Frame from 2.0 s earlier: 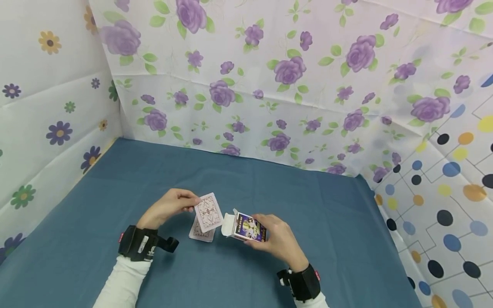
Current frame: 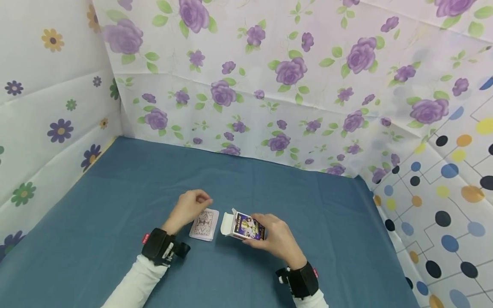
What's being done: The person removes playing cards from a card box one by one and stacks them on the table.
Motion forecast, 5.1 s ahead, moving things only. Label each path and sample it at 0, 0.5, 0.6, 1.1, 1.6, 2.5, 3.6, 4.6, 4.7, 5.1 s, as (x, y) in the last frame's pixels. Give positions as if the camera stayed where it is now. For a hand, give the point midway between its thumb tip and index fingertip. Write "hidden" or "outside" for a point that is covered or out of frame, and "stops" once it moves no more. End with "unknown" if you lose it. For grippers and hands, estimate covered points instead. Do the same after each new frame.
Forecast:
red-backed playing card: hidden hidden hidden (229, 222) (226, 214) (201, 216) (203, 223) (198, 221) stops
left hand: (210, 201) (230, 223) (230, 225) (227, 216) (218, 212) (198, 204) (197, 213) (228, 227) (229, 226) (222, 220)

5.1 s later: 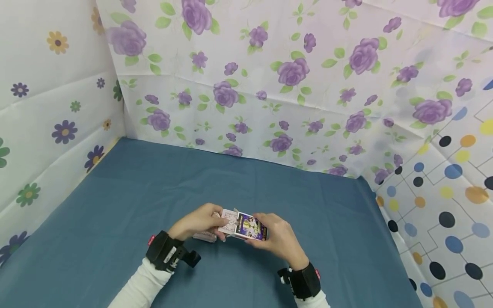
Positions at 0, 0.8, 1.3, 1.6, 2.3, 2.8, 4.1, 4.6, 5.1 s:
red-backed playing card: (229, 222) (211, 214) (206, 222) (205, 223) (207, 230) (207, 230) (207, 230) (207, 230) hidden
red-backed playing card: hidden hidden hidden hidden hidden hidden (230, 211) (215, 206) (209, 220)
left hand: (225, 220) (205, 203) (199, 210) (199, 212) (198, 210) (231, 220) (211, 211) (203, 200) (202, 208)

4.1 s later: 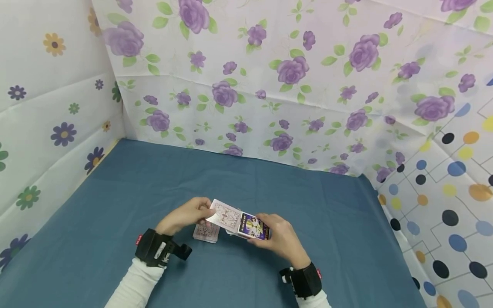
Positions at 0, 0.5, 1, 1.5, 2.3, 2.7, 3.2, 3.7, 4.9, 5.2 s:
red-backed playing card: (224, 216) (210, 210) (205, 223) stops
red-backed playing card: hidden hidden hidden hidden hidden hidden hidden (228, 222) (214, 210) (208, 213)
left hand: (211, 212) (203, 200) (202, 208) (201, 209) (199, 210) (228, 216) (229, 230) (227, 221) (205, 201) (203, 201)

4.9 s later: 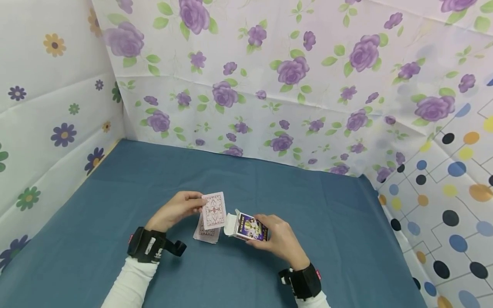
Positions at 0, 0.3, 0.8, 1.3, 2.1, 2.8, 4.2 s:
red-backed playing card: (214, 210) (209, 213) (208, 221) (209, 224) (208, 236) (208, 236) hidden
red-backed playing card: hidden hidden hidden hidden hidden (231, 222) (208, 222)
left hand: (206, 201) (204, 202) (202, 209) (202, 213) (233, 220) (225, 223) (203, 210)

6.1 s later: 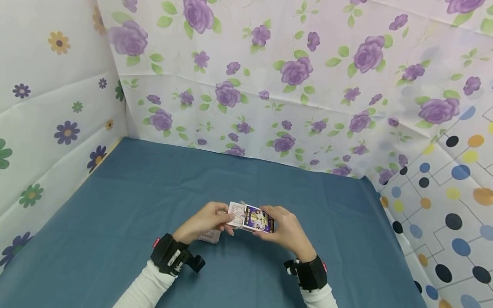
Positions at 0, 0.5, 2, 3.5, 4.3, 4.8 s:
red-backed playing card: (236, 215) (224, 205) (210, 223) (210, 223) hidden hidden
red-backed playing card: hidden hidden hidden (218, 208) (214, 222) (213, 225)
left hand: (232, 217) (213, 199) (238, 221) (205, 197) (204, 209) (227, 205)

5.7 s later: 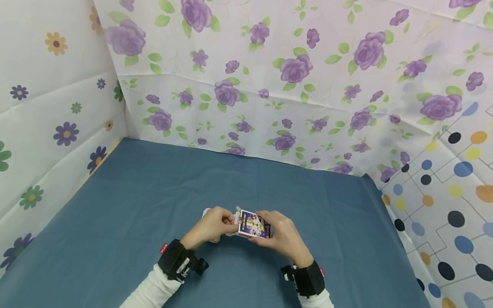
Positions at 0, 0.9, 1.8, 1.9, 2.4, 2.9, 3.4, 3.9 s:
red-backed playing card: hidden (228, 203) (216, 204) (217, 204) (210, 215) (211, 223) stops
left hand: (233, 227) (218, 198) (208, 192) (208, 192) (204, 200) (203, 212) (234, 209) (234, 227)

